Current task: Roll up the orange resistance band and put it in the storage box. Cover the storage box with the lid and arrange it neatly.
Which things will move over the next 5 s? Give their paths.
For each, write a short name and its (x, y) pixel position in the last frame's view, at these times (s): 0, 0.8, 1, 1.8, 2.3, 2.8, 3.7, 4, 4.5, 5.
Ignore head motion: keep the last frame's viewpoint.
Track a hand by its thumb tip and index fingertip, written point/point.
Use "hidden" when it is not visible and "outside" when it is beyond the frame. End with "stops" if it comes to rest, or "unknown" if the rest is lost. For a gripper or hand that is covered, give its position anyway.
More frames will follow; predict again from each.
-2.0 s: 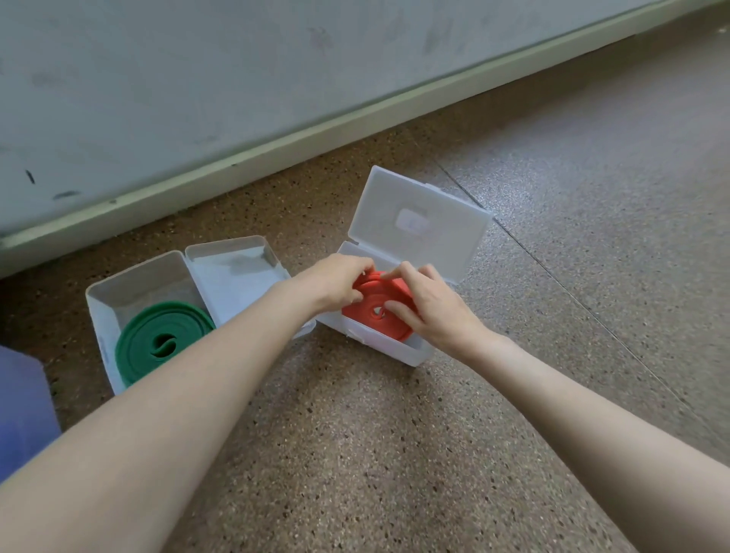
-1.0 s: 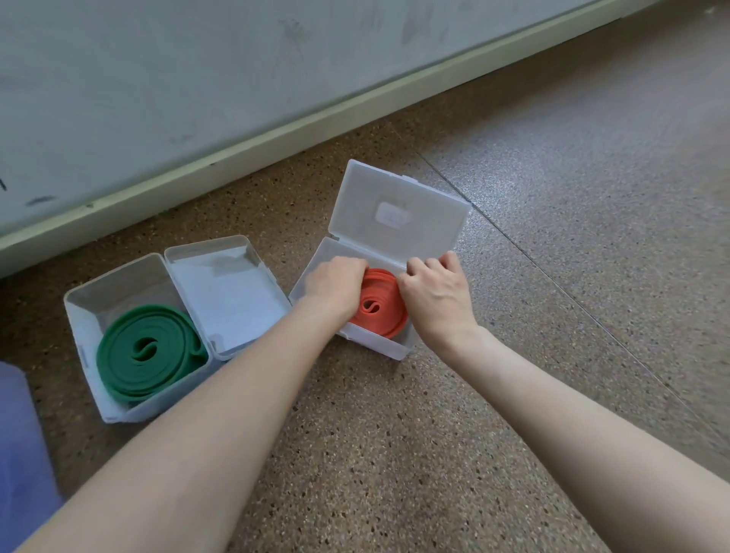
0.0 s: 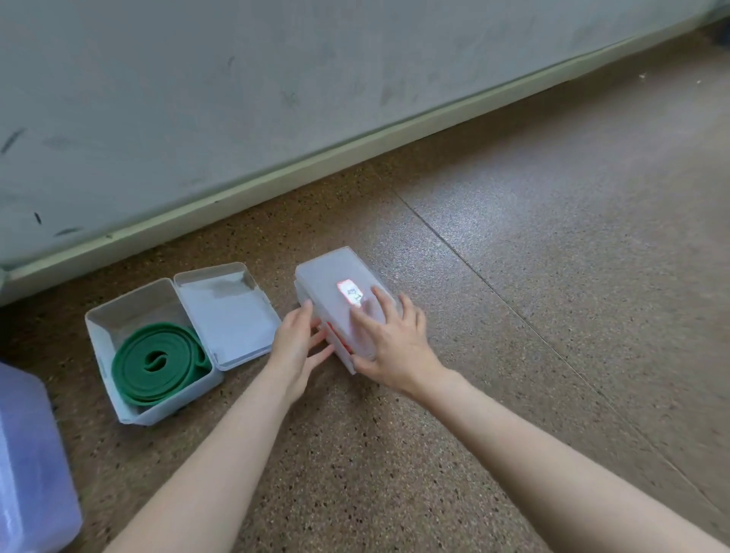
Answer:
frosted white hinged box: (346, 306) (344, 282) (344, 282) (344, 282) (344, 282) (344, 282) (215, 278) (178, 321) (186, 327) (186, 327)
small clear grey hinged box: (178, 340) (178, 340) (180, 337) (149, 358) (159, 350) (176, 348) (213, 354) (231, 361) (259, 373) (259, 373)
left hand: (308, 303)/(319, 303) (233, 353)/(230, 326) (199, 373)/(201, 343) (124, 372)/(115, 372) (114, 372)/(136, 375) (131, 362)/(133, 361) (170, 377)/(152, 350) (17, 451)/(29, 418) outside outside
right hand: (351, 353)/(351, 306) (293, 334)/(289, 307) (259, 343)/(287, 321) (174, 415)/(150, 373) (150, 407)/(167, 335) (173, 418)/(162, 348) (192, 341)/(228, 258) (127, 392)/(169, 304) outside outside/(24, 452)

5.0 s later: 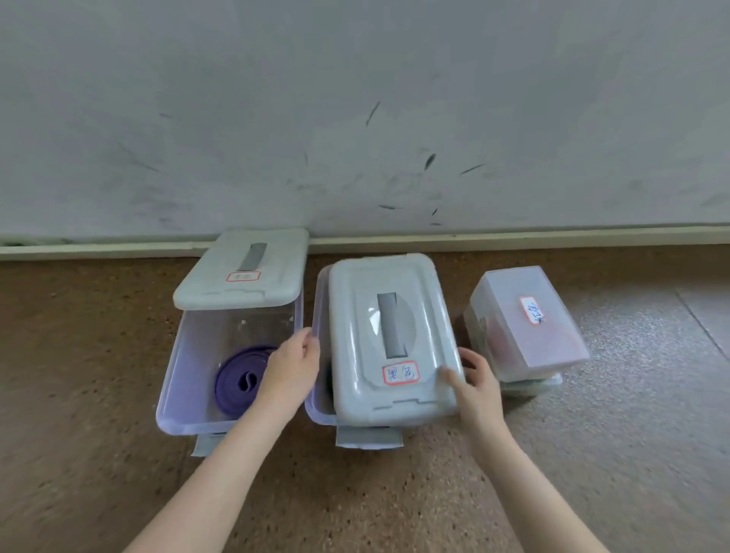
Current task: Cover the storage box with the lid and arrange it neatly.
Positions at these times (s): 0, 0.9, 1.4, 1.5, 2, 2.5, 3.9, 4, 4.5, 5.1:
grey lid with handle (purple band's bin): (248, 267) (248, 267) (248, 267) (248, 267) (248, 267) (224, 270) (245, 338) (246, 340) (245, 344) (238, 342)
translucent purple bin with purple band: (232, 363) (232, 363) (232, 363) (232, 363) (232, 363) (250, 376) (256, 385) stops
left hand: (316, 335)/(313, 320) (351, 393)/(344, 346) (361, 349)/(351, 310) (366, 332)/(351, 293) (374, 330)/(355, 302) (245, 283)/(251, 259) (228, 360)/(173, 321) (228, 361)/(174, 322) (249, 325)/(235, 287) (225, 325)/(197, 294)
right hand: (442, 368)/(450, 351) (403, 437)/(381, 367) (383, 372)/(390, 357) (391, 309)/(397, 292) (357, 282)/(374, 266) (273, 268)/(299, 261) (239, 435)/(231, 353) (236, 430)/(232, 354) (255, 281)/(272, 251) (258, 306)/(296, 274)

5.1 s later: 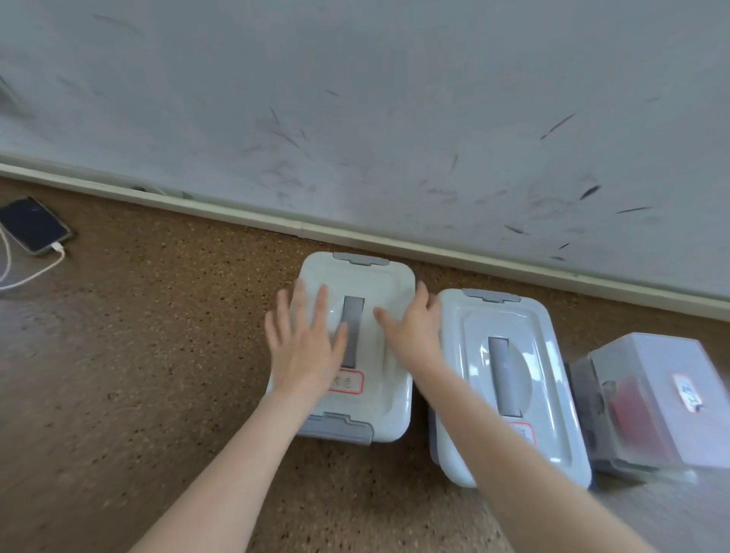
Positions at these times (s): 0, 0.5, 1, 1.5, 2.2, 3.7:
frosted white hinged box: (667, 402) (667, 402) (667, 402) (667, 402) (667, 402) (599, 143)
small clear grey hinged box: (610, 445) (610, 445) (610, 445) (610, 445) (610, 445) (527, 249)
grey lid with handle (black band's bin): (506, 383) (506, 383) (506, 383) (489, 368) (486, 355) (486, 355)
translucent purple bin with black band: (500, 408) (500, 408) (500, 408) (486, 388) (482, 380) (482, 380)
grey lid with handle (purple band's bin): (348, 342) (465, 323) (564, 391) (565, 276) (597, 295) (597, 295)
translucent purple bin with purple band: (344, 382) (443, 361) (513, 425) (519, 351) (535, 352) (535, 352)
left hand: (343, 323)/(318, 283) (398, 315)/(372, 271) (480, 430)/(441, 403) (490, 303)/(468, 298) (673, 412)/(608, 388) (653, 123)/(577, 145)
right hand: (376, 310)/(416, 283) (529, 334)/(538, 296) (581, 507)/(571, 492) (544, 383)/(508, 373) outside (729, 173)/(632, 209)

